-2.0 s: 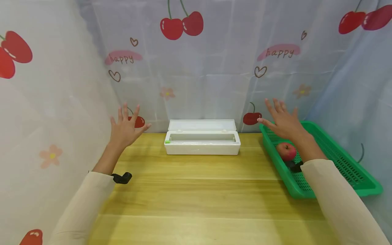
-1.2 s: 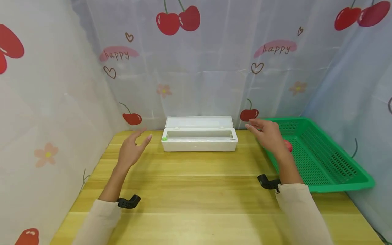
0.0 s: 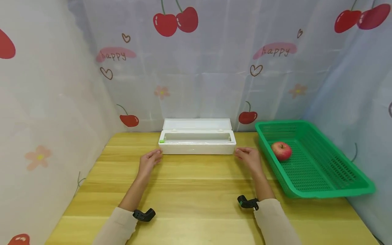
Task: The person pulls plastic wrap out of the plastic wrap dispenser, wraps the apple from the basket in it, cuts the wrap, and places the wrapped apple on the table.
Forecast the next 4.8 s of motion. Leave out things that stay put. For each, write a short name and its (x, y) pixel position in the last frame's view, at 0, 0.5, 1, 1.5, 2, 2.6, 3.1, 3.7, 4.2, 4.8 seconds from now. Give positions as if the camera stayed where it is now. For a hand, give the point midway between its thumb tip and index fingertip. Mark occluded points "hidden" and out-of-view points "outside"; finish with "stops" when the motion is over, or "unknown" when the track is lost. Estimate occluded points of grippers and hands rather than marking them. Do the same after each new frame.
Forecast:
left hand: (161, 151) (166, 151) (171, 151) stops
right hand: (238, 149) (234, 150) (231, 151) (229, 151) (230, 151) (230, 152) (224, 152) (229, 150) (228, 150) (230, 148)

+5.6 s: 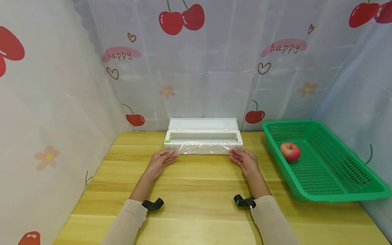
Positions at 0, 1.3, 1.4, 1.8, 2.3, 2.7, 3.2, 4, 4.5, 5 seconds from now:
right hand: (236, 148) (234, 148) (234, 148) (235, 147) (236, 145) (236, 145) (238, 146) (241, 148) (243, 151) (246, 152)

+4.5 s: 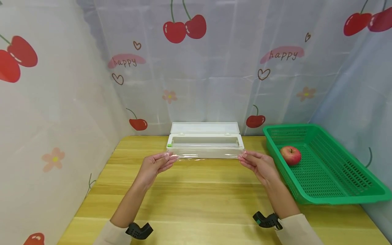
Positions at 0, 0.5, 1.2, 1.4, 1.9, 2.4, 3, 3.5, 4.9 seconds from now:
clear plastic wrap sheet: (206, 152) (207, 153) (206, 155) (206, 156) (207, 159) (207, 164) (207, 172) (207, 179) (207, 182)
left hand: (173, 155) (172, 157) (170, 160) (170, 162) (169, 168) (167, 176) (167, 192) (168, 210) (171, 215)
right hand: (245, 153) (247, 155) (250, 158) (251, 160) (253, 168) (256, 175) (257, 190) (251, 201) (247, 212)

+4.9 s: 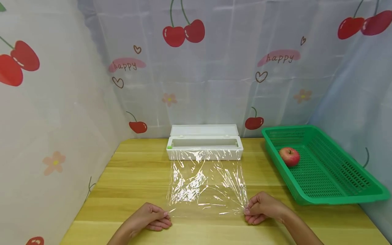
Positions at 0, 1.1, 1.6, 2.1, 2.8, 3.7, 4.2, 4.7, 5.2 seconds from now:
left hand: (171, 217) (168, 198) (172, 196) (174, 198) stops
right hand: (247, 213) (259, 189) (279, 158) (295, 144) (300, 141) (294, 152) (292, 154) stops

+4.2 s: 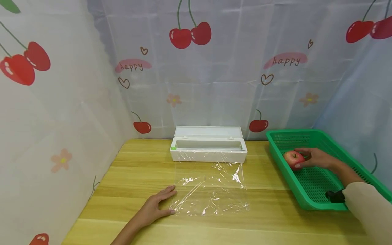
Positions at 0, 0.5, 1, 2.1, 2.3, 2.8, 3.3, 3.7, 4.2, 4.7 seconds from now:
red apple: (294, 160) (294, 160) (294, 160) (299, 152) (301, 149) (307, 147) (306, 146) (301, 146) (288, 150) (272, 156)
right hand: (297, 157) (297, 158) (296, 159) (302, 149) (304, 146) (312, 143) (311, 143) (305, 143) (291, 147) (276, 153)

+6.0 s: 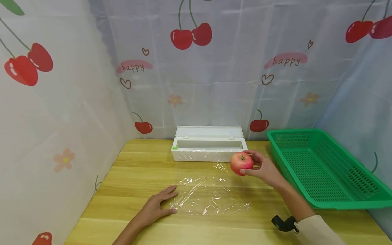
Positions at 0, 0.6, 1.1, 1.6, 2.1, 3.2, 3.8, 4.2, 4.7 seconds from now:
red apple: (241, 163) (231, 166) (224, 169) (217, 171) (213, 174) stops
right hand: (244, 161) (232, 164) (225, 168) (218, 170) (214, 172) (213, 175) (227, 177) (237, 184) (245, 196)

